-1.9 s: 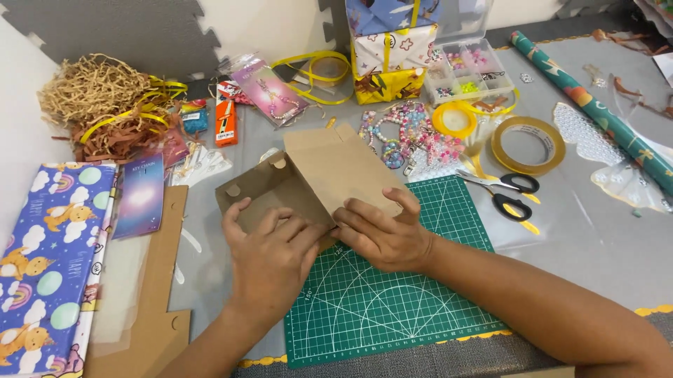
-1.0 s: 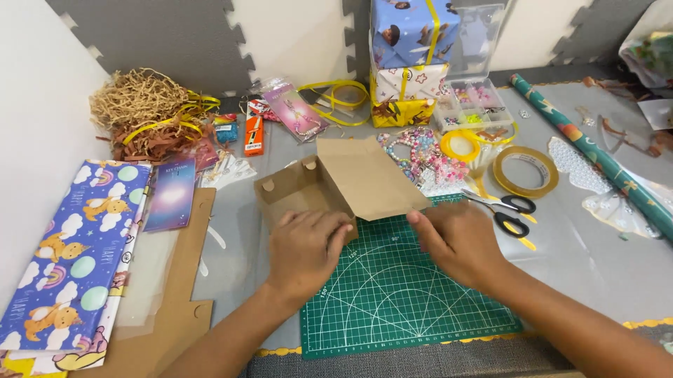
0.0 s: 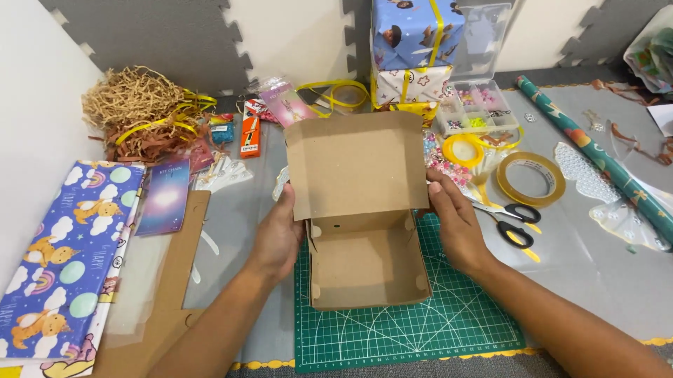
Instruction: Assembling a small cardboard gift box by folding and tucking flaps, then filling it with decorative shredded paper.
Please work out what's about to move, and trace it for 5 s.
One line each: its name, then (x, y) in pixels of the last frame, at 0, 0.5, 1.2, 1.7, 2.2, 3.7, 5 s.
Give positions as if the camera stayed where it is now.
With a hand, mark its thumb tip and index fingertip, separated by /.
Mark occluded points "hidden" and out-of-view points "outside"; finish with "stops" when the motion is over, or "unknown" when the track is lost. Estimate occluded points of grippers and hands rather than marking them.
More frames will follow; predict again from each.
small brown cardboard box with hinged lid: (361, 218) (366, 221) (372, 237) (357, 234) (359, 241) (351, 194) (363, 193)
left hand: (287, 179)/(314, 168) (311, 194)/(320, 169) (322, 204)/(329, 199) (286, 180)/(299, 170) (296, 182)/(306, 170) (296, 176)/(291, 162) (338, 177)/(370, 153)
right hand: (437, 184)/(418, 171) (421, 207)/(421, 171) (424, 191)/(416, 175) (402, 174)/(396, 171) (404, 154)/(395, 146) (407, 157)/(404, 146) (359, 199)/(359, 205)

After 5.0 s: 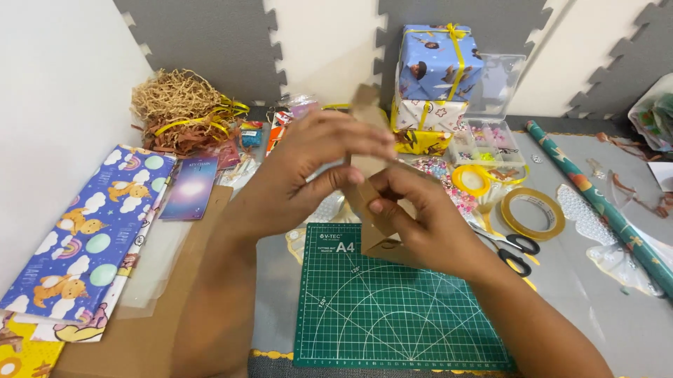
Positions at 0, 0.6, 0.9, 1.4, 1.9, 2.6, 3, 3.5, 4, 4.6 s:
small brown cardboard box with hinged lid: (381, 194) (361, 207) (359, 206) (372, 191) (369, 190) (372, 192) (369, 196) (374, 203) (366, 218) (352, 190)
left hand: (365, 173)/(393, 157) (331, 169)/(319, 179) (347, 161)/(333, 170) (341, 180)/(355, 187) (343, 190)/(354, 185) (349, 198)/(362, 184) (348, 199)/(359, 166) (358, 193)/(364, 158) (370, 196)/(343, 135) (292, 174)/(320, 144)
right hand: (375, 202)/(374, 207) (359, 202)/(365, 200) (358, 199)/(362, 200) (363, 204)/(371, 219) (362, 204)/(370, 220) (363, 206)/(365, 224) (369, 213)/(375, 211) (373, 205)/(377, 186) (370, 199)/(377, 181) (404, 182)/(426, 112)

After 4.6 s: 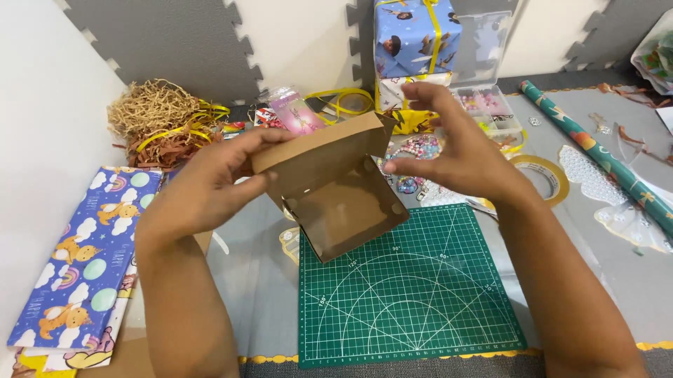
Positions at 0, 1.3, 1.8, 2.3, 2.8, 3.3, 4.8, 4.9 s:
small brown cardboard box with hinged lid: (334, 187) (349, 203) (349, 212) stops
left hand: (269, 179)/(294, 142) (316, 141)/(309, 115) (379, 155)/(366, 155) (356, 147)/(356, 146) (368, 153)/(369, 151) (364, 153)/(368, 152) (370, 147)/(372, 144) (368, 147)/(370, 146)
right hand: (389, 170)/(404, 91) (383, 150)/(391, 152) (378, 155)/(382, 154) (376, 158)/(379, 134) (391, 147)/(387, 140) (390, 149)/(386, 142) (379, 153)/(384, 149) (376, 158)/(381, 147)

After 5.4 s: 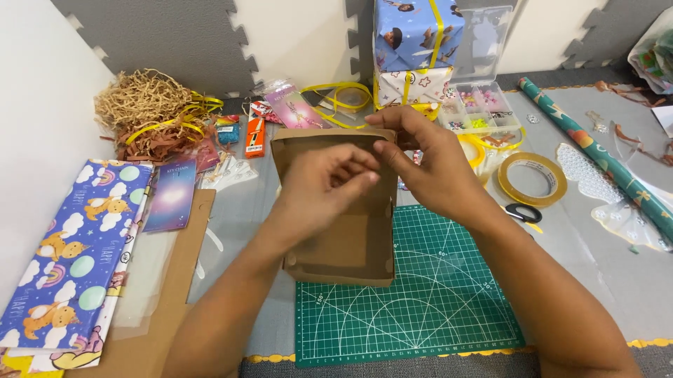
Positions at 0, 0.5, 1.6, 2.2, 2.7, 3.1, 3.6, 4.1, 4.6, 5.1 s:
small brown cardboard box with hinged lid: (341, 210) (339, 209) (356, 233) (361, 241) (330, 206) (347, 184) (363, 162) (358, 164) (346, 190) (367, 199)
left hand: (372, 176)/(376, 168) (277, 144)/(298, 127) (309, 223)/(292, 179) (309, 213)/(326, 203) (287, 158)/(294, 150) (336, 190)/(335, 203) (434, 155)/(387, 131) (394, 122)/(387, 117) (345, 121)/(335, 117) (321, 148)/(330, 157)
right hand: (379, 145)/(370, 120) (377, 175)/(366, 123) (409, 183)/(405, 127) (401, 216)/(394, 197) (373, 276)/(389, 176) (379, 249)/(411, 168) (378, 247)/(404, 168) (375, 254)/(389, 174) (375, 255)/(392, 193) (426, 173)/(412, 169)

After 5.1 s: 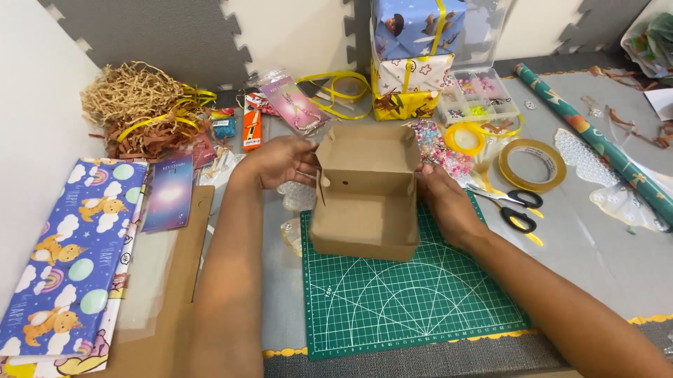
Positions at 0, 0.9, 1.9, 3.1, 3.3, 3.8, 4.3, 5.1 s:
small brown cardboard box with hinged lid: (366, 191) (378, 190) (378, 197) (332, 201) (337, 202) (340, 207) (340, 206) (345, 201)
left hand: (318, 141)/(327, 150) (348, 166)/(344, 161) (332, 152)/(336, 142) (327, 122)/(354, 98) (347, 113)/(355, 109) (364, 117)/(369, 111) (373, 113)/(377, 120) (319, 168)/(301, 94)
right hand: (426, 164)/(411, 160) (423, 164)/(415, 161) (413, 135)/(411, 137) (362, 187)/(353, 174) (362, 163)/(380, 119) (373, 131)/(387, 127) (383, 132)/(390, 134) (389, 139)/(390, 121)

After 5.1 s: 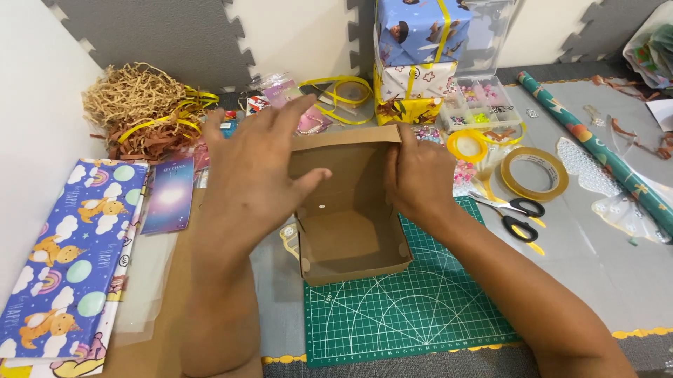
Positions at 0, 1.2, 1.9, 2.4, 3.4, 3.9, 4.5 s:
small brown cardboard box with hinged lid: (350, 207) (362, 202) (372, 205) (372, 205) (374, 214) (373, 223) (373, 223)
clump of tan shredded paper: (135, 94) (135, 94) (132, 90) (109, 68) (345, 165) (365, 182) (434, 131)
left hand: (326, 176)/(310, 101) (320, 219)/(304, 183) (156, 105)/(158, 101) (93, 68)/(67, 61) (321, 169)/(320, 139) (346, 185)/(352, 164) (319, 174)/(306, 143)
right hand: (396, 146)/(397, 128) (411, 206)/(399, 185) (449, 197)/(444, 175) (432, 210)/(425, 199) (419, 208)/(409, 190) (369, 216)/(358, 153) (432, 156)/(436, 109)

